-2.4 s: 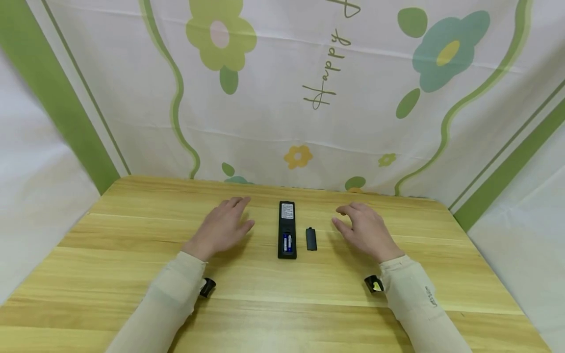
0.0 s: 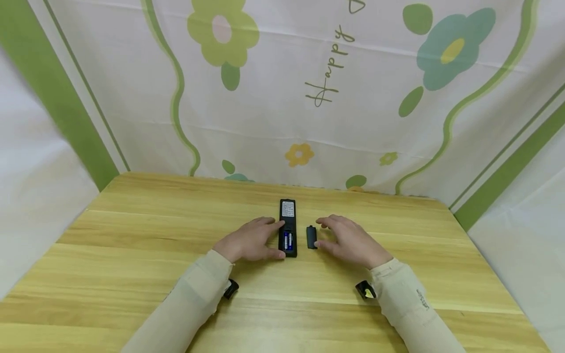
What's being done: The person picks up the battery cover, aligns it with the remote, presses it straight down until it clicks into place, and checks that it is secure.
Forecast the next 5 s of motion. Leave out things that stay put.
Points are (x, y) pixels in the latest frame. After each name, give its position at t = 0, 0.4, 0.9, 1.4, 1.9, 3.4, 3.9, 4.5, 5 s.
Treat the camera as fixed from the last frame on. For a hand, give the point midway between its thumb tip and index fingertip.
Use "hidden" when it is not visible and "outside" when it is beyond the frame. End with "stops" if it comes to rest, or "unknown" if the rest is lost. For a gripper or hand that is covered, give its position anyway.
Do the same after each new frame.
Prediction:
black battery cover: (312, 237) (311, 236) (311, 236) (312, 236) (314, 238) (312, 233) (306, 228) (299, 230) (294, 234)
right hand: (316, 234) (310, 234) (308, 238) (310, 239) (312, 236) (312, 226) (307, 221) (301, 223) (296, 226)

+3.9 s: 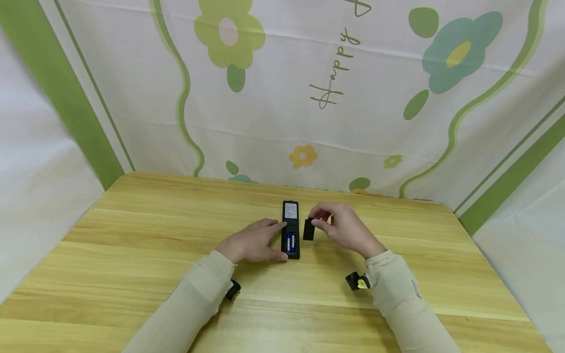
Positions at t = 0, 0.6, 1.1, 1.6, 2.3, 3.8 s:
black battery cover: (309, 229) (303, 231) (297, 235) (293, 238) stops
right hand: (311, 223) (304, 225) (299, 227) (295, 230) (294, 232) (290, 239)

